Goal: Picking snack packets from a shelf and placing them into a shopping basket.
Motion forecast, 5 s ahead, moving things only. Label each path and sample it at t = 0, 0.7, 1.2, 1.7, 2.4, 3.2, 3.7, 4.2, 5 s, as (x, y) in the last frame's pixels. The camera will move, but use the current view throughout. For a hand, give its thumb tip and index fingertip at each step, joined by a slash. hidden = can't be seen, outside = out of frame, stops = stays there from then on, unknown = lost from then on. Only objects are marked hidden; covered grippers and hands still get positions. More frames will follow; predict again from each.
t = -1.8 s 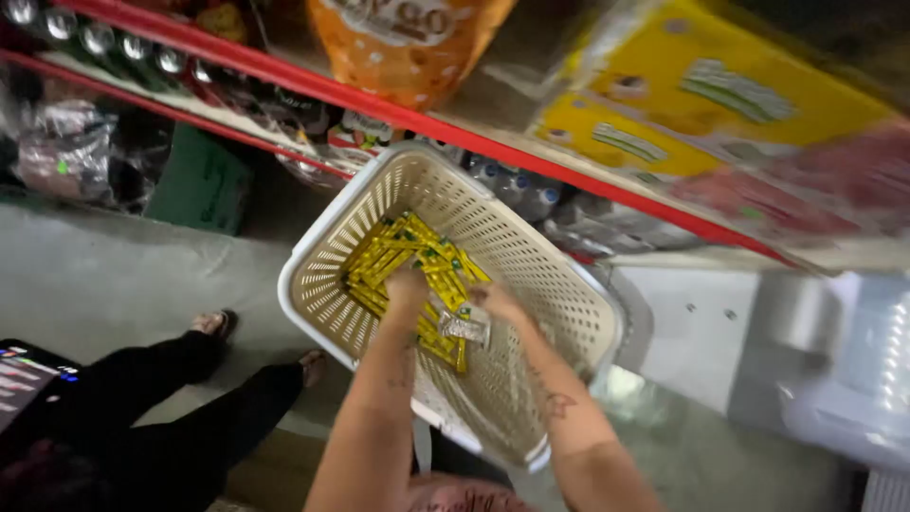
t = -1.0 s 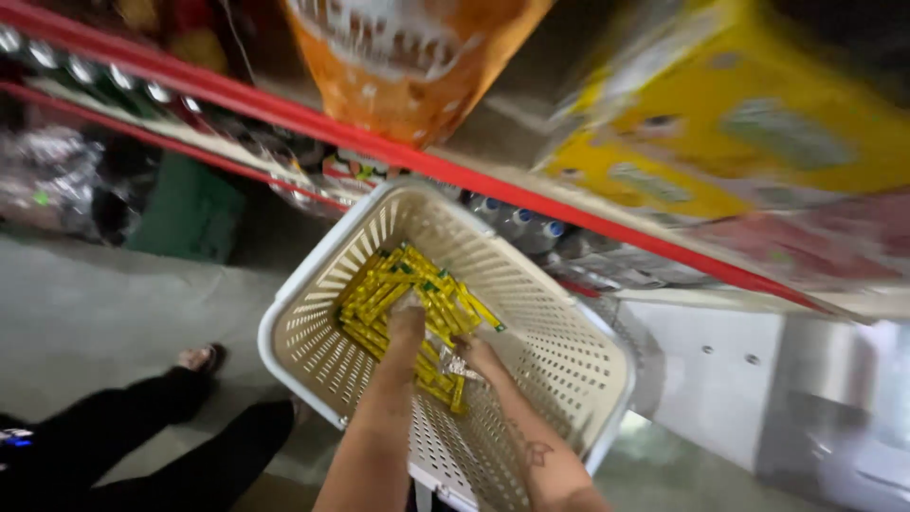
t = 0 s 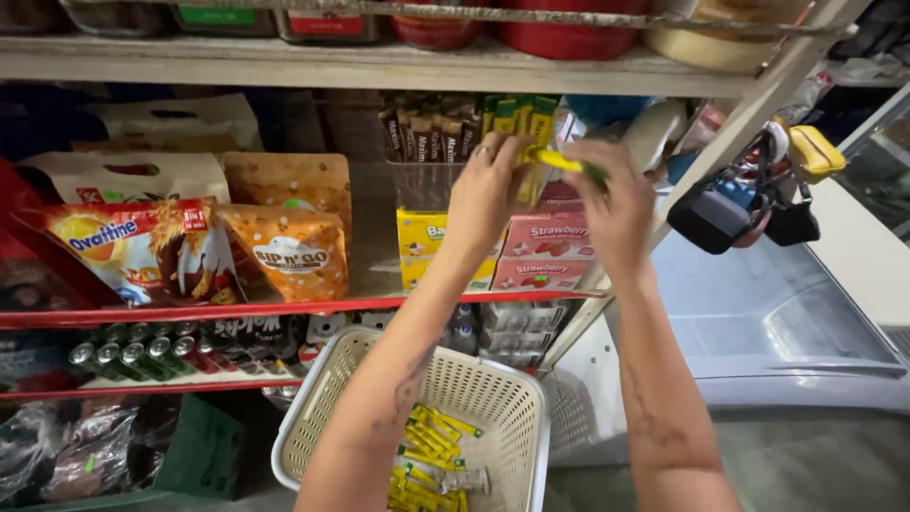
yellow stick packet with green tip: (560, 161) (528, 127) (533, 172) hidden hidden hidden hidden hidden hidden
left hand: (526, 179)/(525, 137) (528, 132)/(508, 133) (531, 150)/(508, 158) (524, 188)/(511, 177) (524, 164)/(507, 158) (497, 162)/(499, 163) (504, 168)/(502, 162) (427, 395)/(423, 398) (417, 463)/(410, 460)
right hand: (573, 165)/(581, 148) (533, 128)/(536, 106) (537, 176)/(537, 152) (537, 180)/(539, 168) (537, 184)/(544, 164) (538, 175)/(535, 164) (536, 184)/(533, 168) (437, 395)/(437, 392) (410, 458)/(407, 441)

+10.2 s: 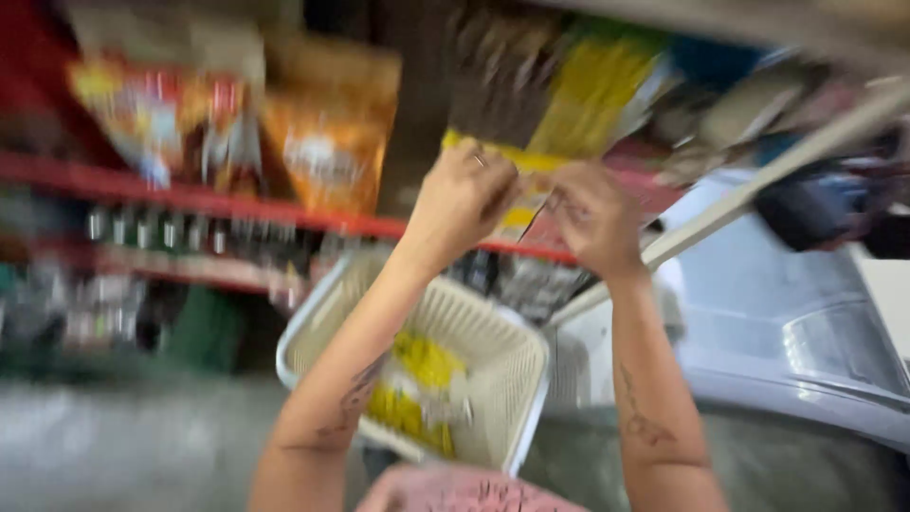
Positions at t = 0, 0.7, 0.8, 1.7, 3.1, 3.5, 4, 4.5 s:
yellow stick packet with green tip: hidden hidden hidden (418, 307) (593, 81) (585, 72) hidden hidden
left hand: (521, 189)/(507, 185) (458, 456)/(452, 445) (456, 443)/(449, 436) (405, 343)/(403, 340) (590, 106)/(578, 95) (554, 116)/(563, 74) (584, 150)/(591, 111) (582, 149)/(583, 116)
right hand: (550, 208)/(542, 180) (425, 399)/(429, 399) (421, 402)/(426, 392) (425, 307)/(418, 302) (604, 94)/(622, 73) (595, 88)/(612, 48) (582, 89)/(588, 80) (608, 108)/(607, 90)

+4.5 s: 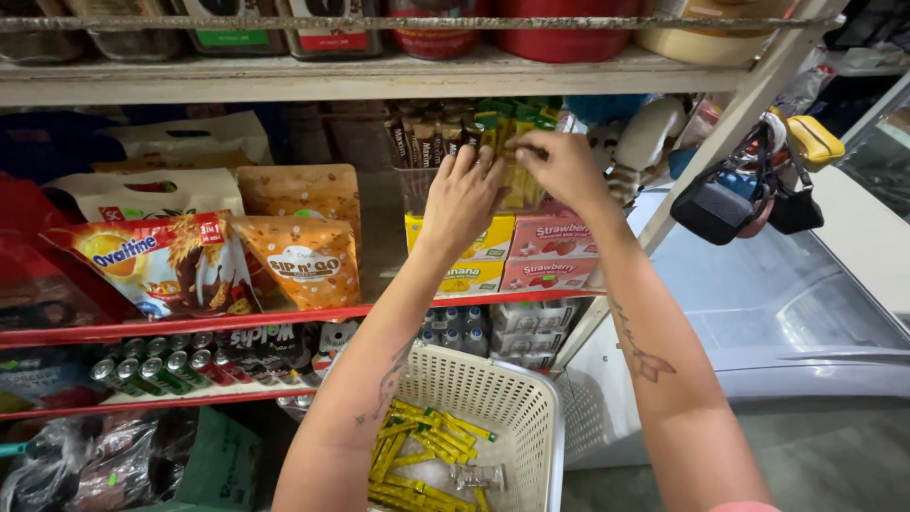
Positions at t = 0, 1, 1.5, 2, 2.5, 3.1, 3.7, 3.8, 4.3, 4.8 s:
yellow stick packet with green tip: hidden hidden hidden hidden outside (435, 464) (460, 331) (478, 319) (572, 205) (555, 166)
left hand: (505, 189)/(498, 164) (507, 190)/(491, 168) (507, 192)/(492, 177) (449, 387)/(455, 374) outside (394, 449)/(392, 439) (424, 360)/(417, 346) (441, 350)/(432, 339) (536, 218)/(547, 196) (534, 164)/(553, 127)
right hand: (517, 154)/(512, 141) (516, 168)/(515, 137) (528, 174)/(516, 145) (469, 367)/(462, 362) (446, 494)/(437, 495) (454, 472)/(459, 477) (486, 313)/(477, 313) (500, 307)/(493, 302) (581, 222)/(594, 193) (544, 160)/(550, 137)

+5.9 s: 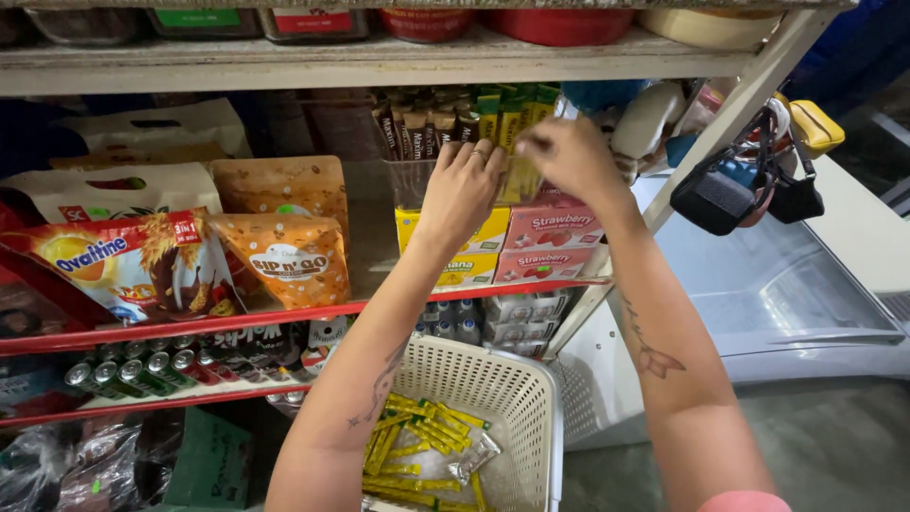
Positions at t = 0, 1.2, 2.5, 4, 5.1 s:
yellow stick packet with green tip: hidden hidden hidden (412, 409) (567, 112)
left hand: (497, 175)/(495, 155) (503, 180)/(494, 161) (500, 224)/(509, 198) (367, 403)/(356, 386) (543, 145)/(540, 133)
right hand: (522, 142)/(527, 134) (516, 180)/(517, 164) (531, 176)/(528, 166) (420, 410)/(411, 424) (564, 122)/(567, 106)

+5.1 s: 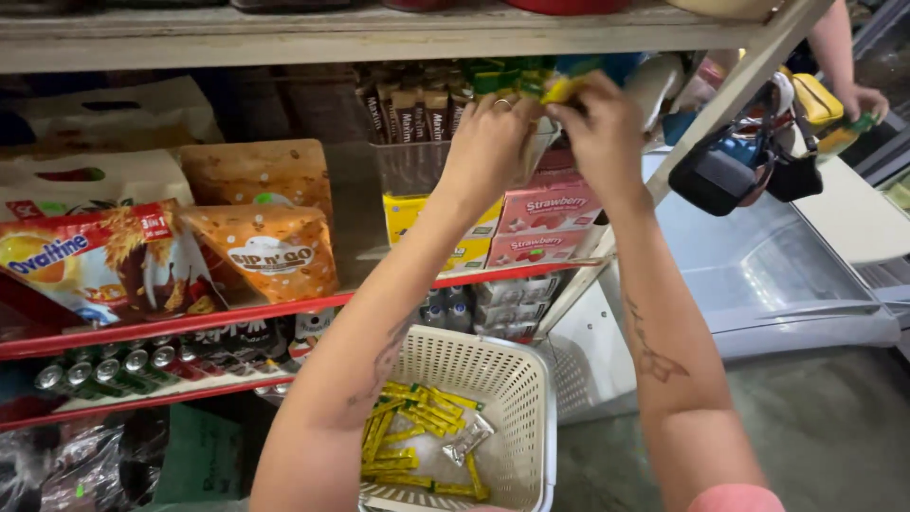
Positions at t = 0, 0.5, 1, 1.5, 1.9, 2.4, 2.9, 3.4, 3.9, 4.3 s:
yellow stick packet with green tip: (559, 92) (546, 94) (533, 112) (521, 112) hidden hidden hidden hidden hidden hidden
left hand: (533, 129)/(529, 116) (505, 131)/(511, 116) (513, 129)/(510, 123) (501, 155)/(503, 138) (487, 152)/(492, 143) (516, 166)/(499, 111) (517, 163)/(510, 116) (417, 400)/(417, 401) (425, 442)/(411, 424) (406, 428)/(404, 428)
right hand: (555, 103)/(558, 85) (541, 124)/(551, 105) (533, 118)/(548, 92) (532, 143)/(533, 126) (533, 154)/(531, 146) (531, 162)/(533, 155) (533, 155)/(532, 139) (440, 387)/(431, 385) (434, 461)/(434, 454) (423, 443)/(422, 437)

